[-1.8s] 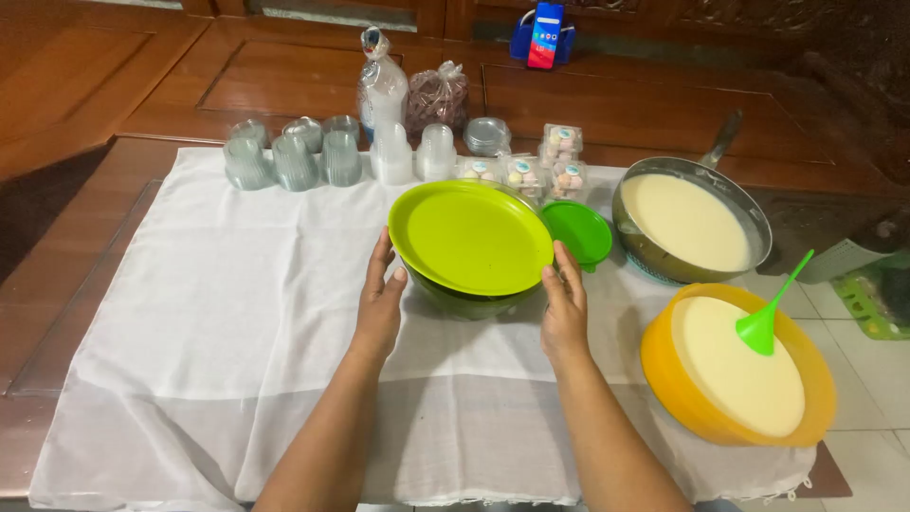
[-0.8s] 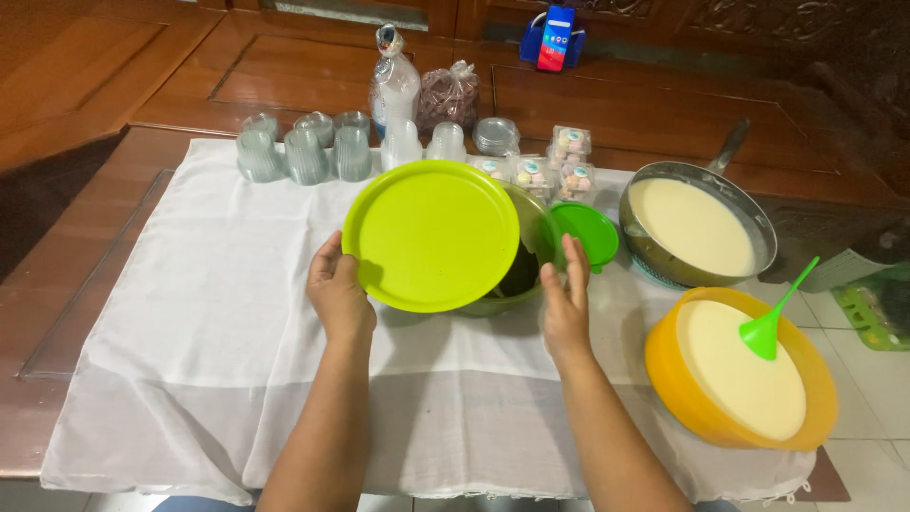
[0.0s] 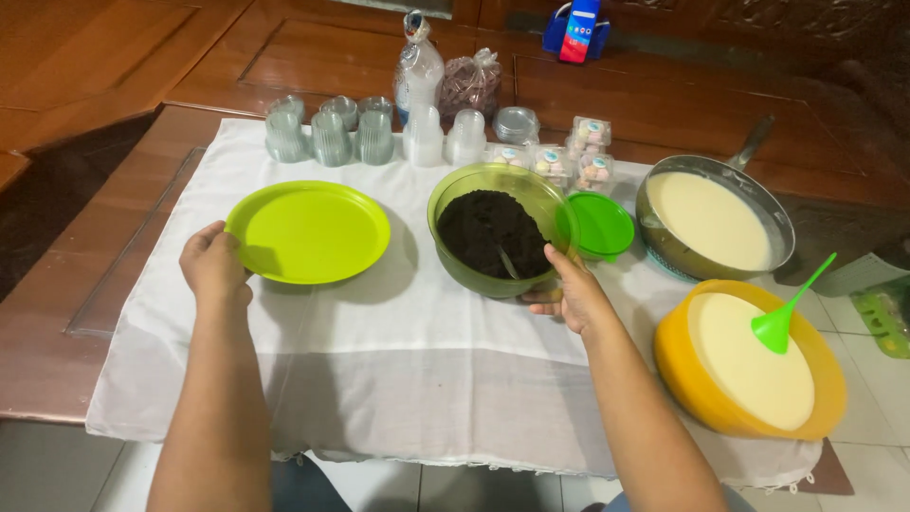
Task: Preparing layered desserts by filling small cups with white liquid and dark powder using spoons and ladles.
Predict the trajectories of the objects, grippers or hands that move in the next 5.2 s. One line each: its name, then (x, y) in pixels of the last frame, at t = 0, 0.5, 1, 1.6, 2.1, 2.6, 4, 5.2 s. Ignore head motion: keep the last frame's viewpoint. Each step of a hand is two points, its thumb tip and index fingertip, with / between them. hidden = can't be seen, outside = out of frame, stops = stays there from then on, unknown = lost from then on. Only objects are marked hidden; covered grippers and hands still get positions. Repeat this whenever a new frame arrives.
lime green round plate: (307, 232) (254, 240) (250, 247) stops
translucent green bowl of dark powder: (502, 230) (502, 230) (502, 230) (491, 229) (451, 266) (440, 270) (455, 287) (455, 287)
stack of clear ribbed cups: (331, 137) (331, 137) (331, 137) (331, 137) (331, 137) (331, 137) (332, 125) (415, 152)
metal spoon: (505, 259) (505, 259) (505, 259) (505, 259) (470, 308) (464, 325) stops
left hand: (231, 238)/(225, 223) (178, 265)/(164, 244) (176, 277)/(157, 254) (271, 227)/(260, 209) (367, 245)/(383, 248) (329, 191)/(301, 168) (350, 158)/(327, 107) (431, 170)/(388, 132)
right hand: (549, 248)/(552, 241) (549, 250)/(549, 247) (548, 251)/(551, 245) (544, 262)/(541, 250) (524, 312)/(518, 285) (517, 317)/(514, 304) (526, 340)/(530, 307) (548, 250)/(549, 227)

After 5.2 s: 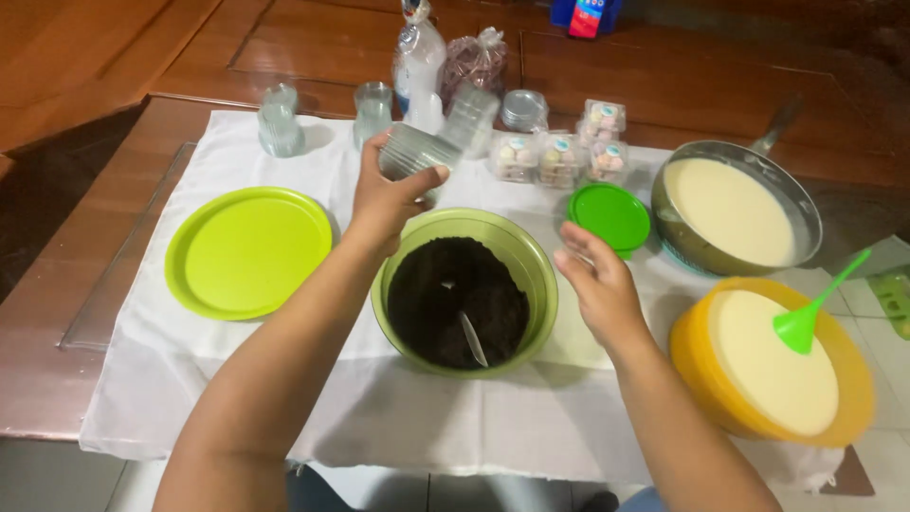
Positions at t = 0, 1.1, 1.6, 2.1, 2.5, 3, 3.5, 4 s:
translucent green bowl of dark powder: (465, 293) (465, 293) (464, 296) (495, 231) (501, 230) (513, 232) stops
stack of clear ribbed cups: (419, 154) (532, 237) (361, 249) (412, 171) (417, 171) (506, 270) (686, 354) (694, 351)
metal spoon: (468, 330) (468, 330) (468, 333) (492, 264) stops
left hand: (438, 174)/(389, 131) (548, 253)/(525, 204) (327, 231)/(356, 211) (379, 146)/(405, 138) (384, 152)/(407, 143) (478, 286)/(480, 220) (669, 360)/(671, 302) (684, 348)/(681, 300)
right hand: (563, 257)/(564, 230) (561, 231)/(558, 216) (536, 294)/(528, 274) (562, 234)/(557, 229) (565, 226)/(559, 234) (736, 271)/(727, 263) (867, 346)/(876, 343) (859, 349)/(848, 348)

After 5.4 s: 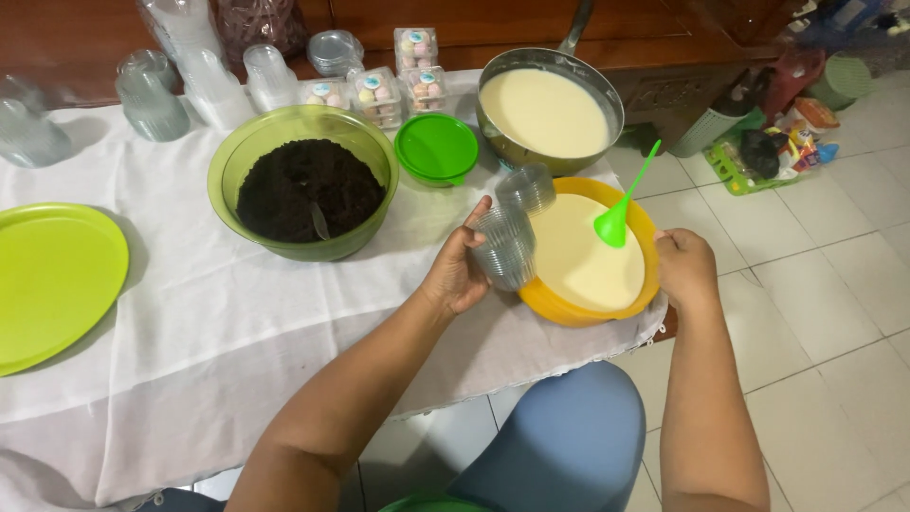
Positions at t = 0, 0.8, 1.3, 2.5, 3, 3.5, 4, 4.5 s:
lime green round plate: (34, 286) (34, 286) (34, 286) (34, 286) (15, 287) outside (215, 8) (341, 5)
stack of clear ribbed cups: (503, 245) (451, 261) (433, 263) (417, 249) stops
left hand: (480, 236)/(489, 199) (443, 273)/(420, 211) (437, 284)/(408, 216) (308, 269)/(291, 285) (120, 269)/(113, 262) (77, 245)/(65, 233) (255, 88)/(259, 65) (337, 42)/(349, 31)
right hand: (658, 233)/(653, 239) (533, 250)/(534, 231) (451, 287)/(442, 274) (446, 253)/(453, 246) (444, 255)/(450, 247) (446, 257)/(452, 248) (450, 255)/(456, 247) (462, 257)/(466, 248)

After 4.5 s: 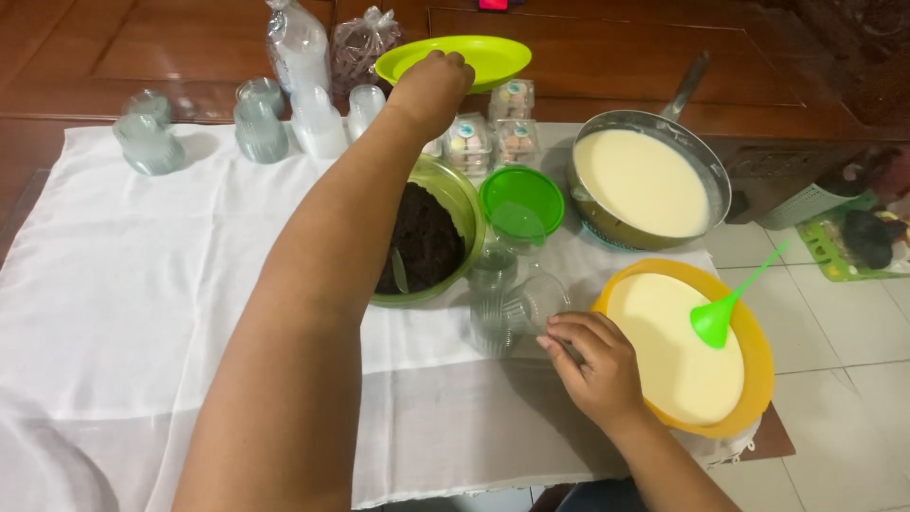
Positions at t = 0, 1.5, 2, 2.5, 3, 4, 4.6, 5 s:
lime green round plate: (455, 63) (453, 83) (453, 82) (446, 90) stops
single clear cup with hinged lid: (537, 306) (530, 317) (527, 317) (518, 297) (357, 265) (251, 247) (251, 251) (255, 258)
metal spoon: (397, 265) (397, 265) (397, 265) (397, 265) (394, 247) (388, 213) (405, 218) (420, 234)
left hand: (445, 97)/(458, 88) (443, 118)/(450, 117) (441, 119)/(451, 116) (456, 158)/(448, 155) (337, 262)/(356, 233) (212, 249)/(249, 218) (211, 250)/(251, 222) (211, 252)/(254, 226)
right hand: (545, 340)/(552, 332) (543, 355)/(547, 341) (543, 356)/(545, 341) (525, 333)/(532, 322) (361, 316)/(365, 301) (415, 218)/(415, 218) (441, 229)/(431, 227) (445, 239)/(440, 229)

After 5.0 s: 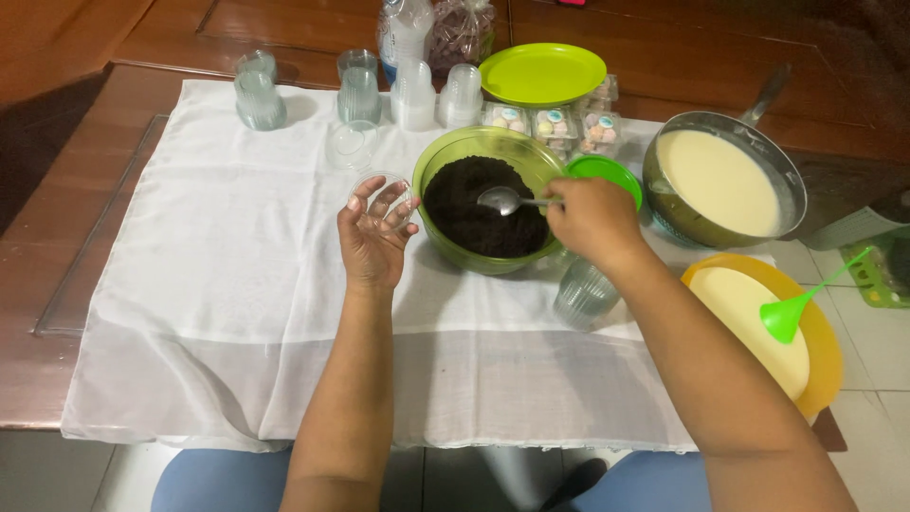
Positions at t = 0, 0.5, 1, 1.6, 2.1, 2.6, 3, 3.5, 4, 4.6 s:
single clear cup with hinged lid: (382, 208) (381, 204) (379, 205) (378, 205) (378, 206) (407, 189) (481, 165) (482, 179) (495, 193) (494, 194)
metal spoon: (526, 202) (525, 212) (528, 215) (524, 223) (528, 220) (552, 188) (550, 151) (525, 142) (529, 191) (530, 174)
left hand: (353, 196)/(380, 178) (354, 197)/(381, 177) (349, 196)/(382, 179) (345, 194)/(379, 179) (347, 196)/(379, 181) (370, 163)/(397, 156) (441, 134)/(481, 141) (445, 149)/(484, 153) (461, 155)/(497, 162) (458, 149)/(493, 156)
right hand: (554, 208)/(546, 199) (548, 216)/(549, 211) (552, 220)/(551, 218) (548, 229)/(550, 225) (552, 227)/(552, 223) (588, 194)/(585, 190) (591, 150)/(586, 147) (560, 148)/(568, 147) (564, 186)/(570, 176) (565, 167)/(569, 160)

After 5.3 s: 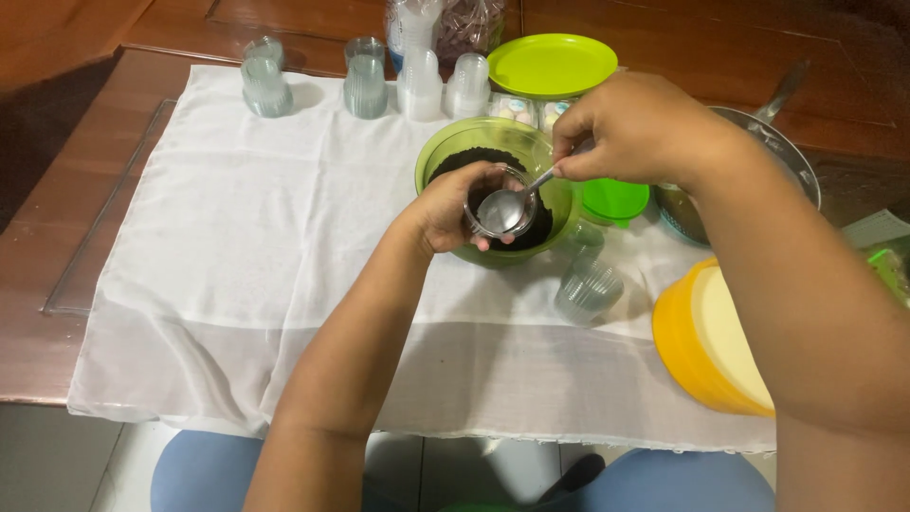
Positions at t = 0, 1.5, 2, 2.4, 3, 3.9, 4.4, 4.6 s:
single clear cup with hinged lid: (500, 206) (468, 176) (448, 169) (424, 173) (483, 190) (707, 263) (689, 259) (681, 255)
metal spoon: (532, 188) (502, 185) (518, 169) (561, 185) (567, 197) (576, 216) stops
green plastic ladle: (834, 275) (834, 275) (834, 275) (834, 275) (834, 275) (879, 330) (895, 362) (874, 374)
left hand: (498, 168)/(518, 193) (412, 183)/(441, 150) (396, 174)/(424, 143) (375, 169)/(411, 149) (442, 160)/(487, 162) (695, 221)/(716, 233) (672, 217)/(697, 230) (664, 213)/(689, 226)
right hand: (566, 172)/(566, 162) (529, 182)/(540, 180) (560, 172)/(569, 164) (587, 187)/(587, 185) (563, 208)/(563, 199) (873, 296)/(858, 299) (842, 360)/(832, 347) (827, 370)/(821, 361)

